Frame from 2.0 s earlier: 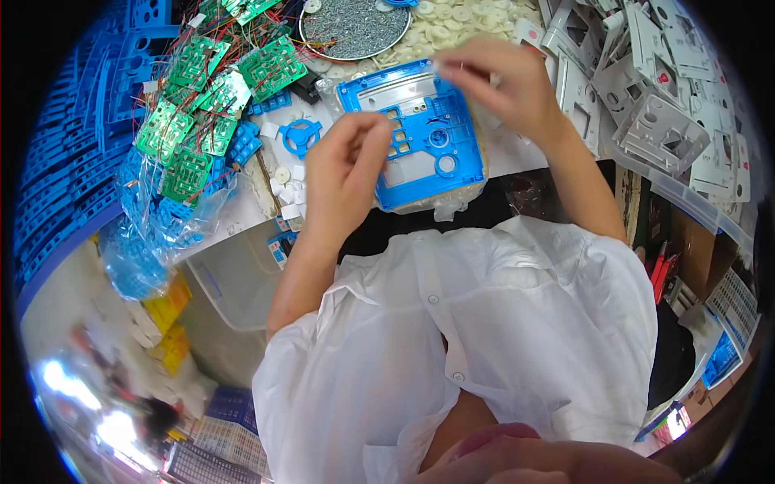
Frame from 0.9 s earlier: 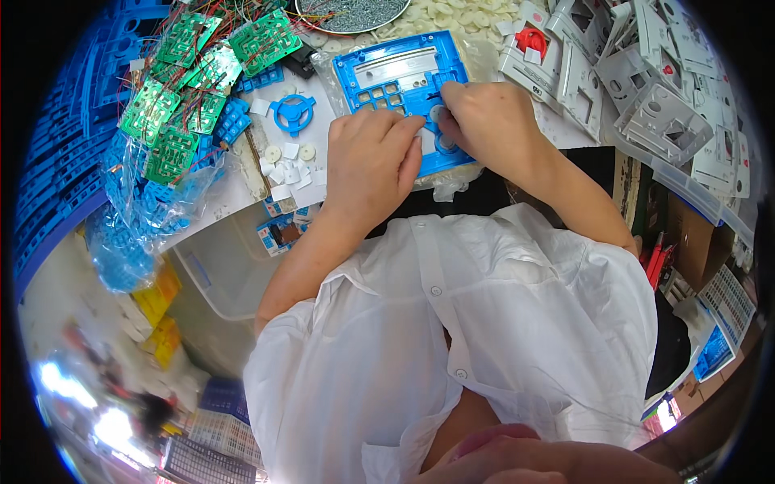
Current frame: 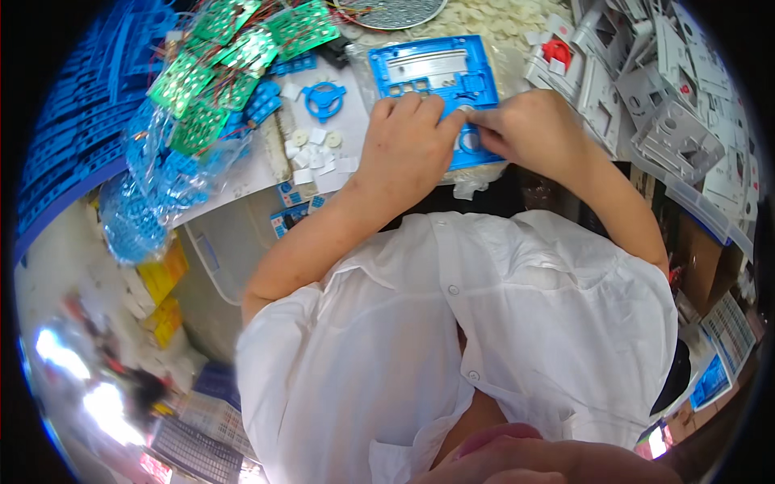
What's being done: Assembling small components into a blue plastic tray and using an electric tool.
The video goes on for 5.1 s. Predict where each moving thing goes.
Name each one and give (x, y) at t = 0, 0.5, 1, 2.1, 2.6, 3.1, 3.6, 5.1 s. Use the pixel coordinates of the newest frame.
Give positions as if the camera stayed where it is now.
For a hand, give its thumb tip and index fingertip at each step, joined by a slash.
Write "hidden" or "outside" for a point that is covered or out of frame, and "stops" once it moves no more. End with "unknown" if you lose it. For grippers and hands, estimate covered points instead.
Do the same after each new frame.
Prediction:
brown-backed circuit board with wires: (302, 28) (304, 29) (253, 5) (166, 118) (172, 120) (184, 132) (184, 132) (193, 127)
blue plastic keypad button grid: (294, 63) (294, 63) (294, 63) (294, 63) (291, 63) (364, 82) (418, 99) hidden
left hand: (443, 144)/(462, 115) (304, 62)/(280, 49) (207, 38)/(214, 48) (155, 142)/(153, 133) (152, 143)/(148, 132) (337, 90)/(324, 62) (395, 117)/(352, 57) (172, 130)/(165, 144)
right hand: (494, 136)/(478, 118) (478, 148)/(465, 137) (441, 111)/(425, 100) (388, 63)/(373, 44) (316, 51)/(300, 40) (388, 89)/(374, 78) (431, 92)/(409, 58) (432, 181)/(400, 99)

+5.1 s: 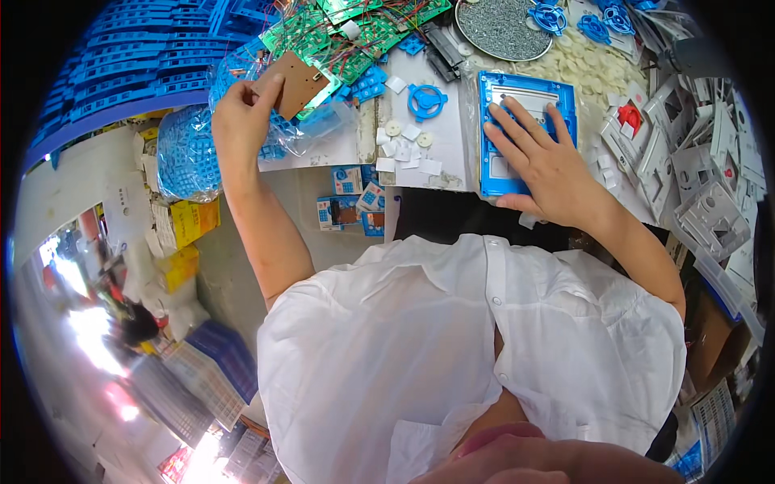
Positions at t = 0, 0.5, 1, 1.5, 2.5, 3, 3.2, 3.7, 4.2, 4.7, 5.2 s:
brown-backed circuit board with wires: (294, 83) (283, 68) (447, 111) (464, 120) (481, 61) (542, 7) (558, 20) (502, 65) (453, 67) (438, 75) (420, 70)
left hand: (269, 80)/(256, 91) (225, 71)/(235, 66) (391, 71)/(412, 69) (425, 78)/(452, 90) (442, 89)/(461, 78) (452, 21)/(461, 8) (483, 29)/(509, 28) (479, 96)/(488, 67) (435, 87)/(457, 74) (415, 94)/(441, 65) (408, 103)/(407, 65)
right hand: (502, 203)/(495, 122) (499, 203)/(497, 124) (562, 120)/(550, 89) (544, 135)/(537, 118) (542, 71)/(506, 108) (605, 34)/(603, 76) (607, 51)/(609, 96) (571, 86)/(552, 122) (534, 144)/(520, 117) (548, 118)/(540, 98) (510, 176)/(484, 154)

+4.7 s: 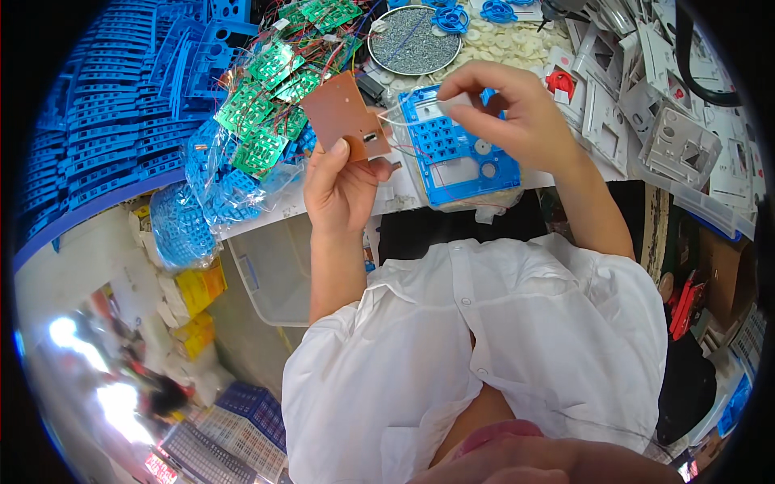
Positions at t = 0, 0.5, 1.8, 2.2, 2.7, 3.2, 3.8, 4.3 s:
brown-backed circuit board with wires: (345, 117) (322, 121) (481, 178) (446, 145) (444, 137) (443, 140) (440, 138) (437, 137)
left hand: (332, 139)/(351, 106) (325, 150)/(317, 118) (467, 234)/(481, 195) (445, 207)/(455, 180) (446, 203)/(445, 177) (445, 243)/(440, 191) (441, 205)/(437, 160) (451, 208)/(444, 156)
right hand: (454, 117)/(440, 102) (427, 183)/(400, 171) (484, 169)/(467, 151) (447, 136)/(434, 122) (447, 124)/(435, 111) (444, 128)/(434, 114) (449, 128)/(428, 95) (483, 179)/(461, 150)

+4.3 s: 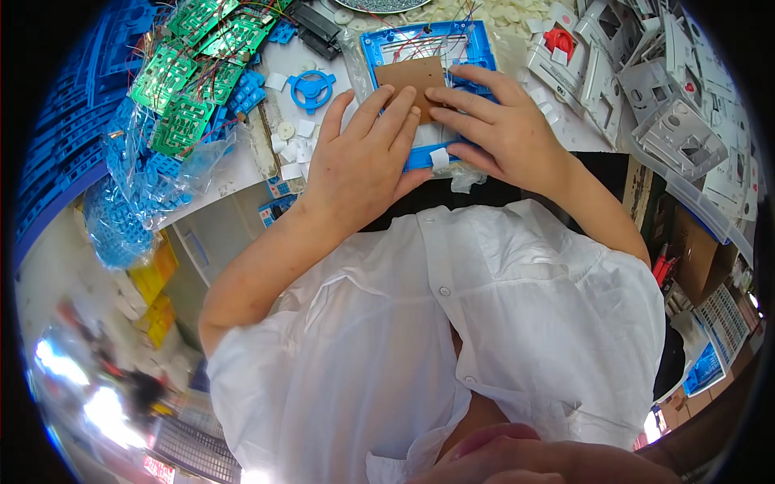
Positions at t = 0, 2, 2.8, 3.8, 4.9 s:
brown-backed circuit board with wires: (411, 90) (420, 92) (420, 92) (420, 88) (428, 89)
left hand: (421, 173)/(415, 112) outside (379, 125)/(371, 117) (395, 153)/(384, 150) (406, 150)/(420, 138)

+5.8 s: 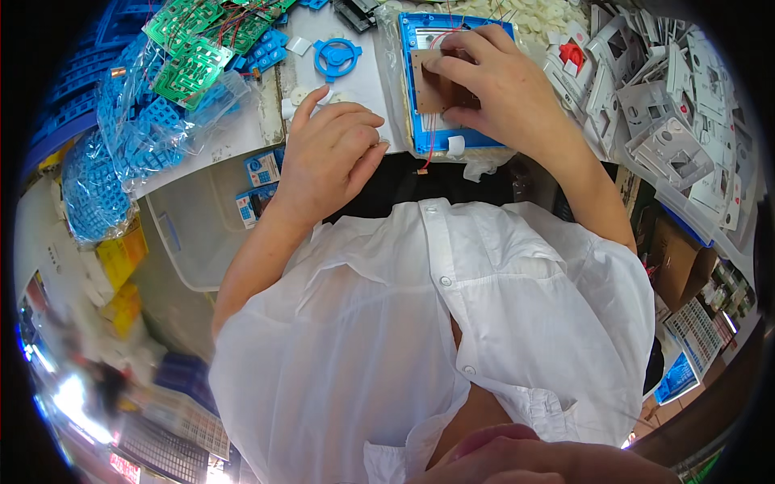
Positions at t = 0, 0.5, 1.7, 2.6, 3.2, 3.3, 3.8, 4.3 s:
brown-backed circuit board with wires: (438, 81) (437, 76) (463, 71) stops
gray electric screwdriver: hidden (675, 42) hidden (689, 121) (651, 112) stops
left hand: (376, 143)/(371, 143) (390, 146)/(385, 142) (440, 127)/(449, 118) outside outside outside outside outside

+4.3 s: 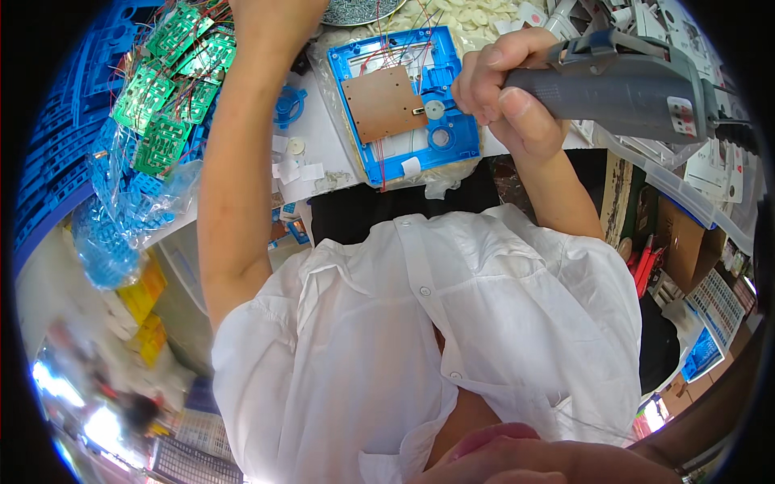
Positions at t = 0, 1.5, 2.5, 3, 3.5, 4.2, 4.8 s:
gray electric screwdriver: (612, 96) (588, 99) hidden hidden hidden (608, 21) (608, 21)
left hand: outside (390, 139)/(384, 137) (391, 135)/(383, 134) stops
right hand: (514, 106)/(494, 58) (470, 108)/(472, 76) (466, 90)/(456, 54) (454, 32)/(407, 2) (542, 191)/(546, 185) (443, 103)/(429, 90) (442, 107)/(439, 95)

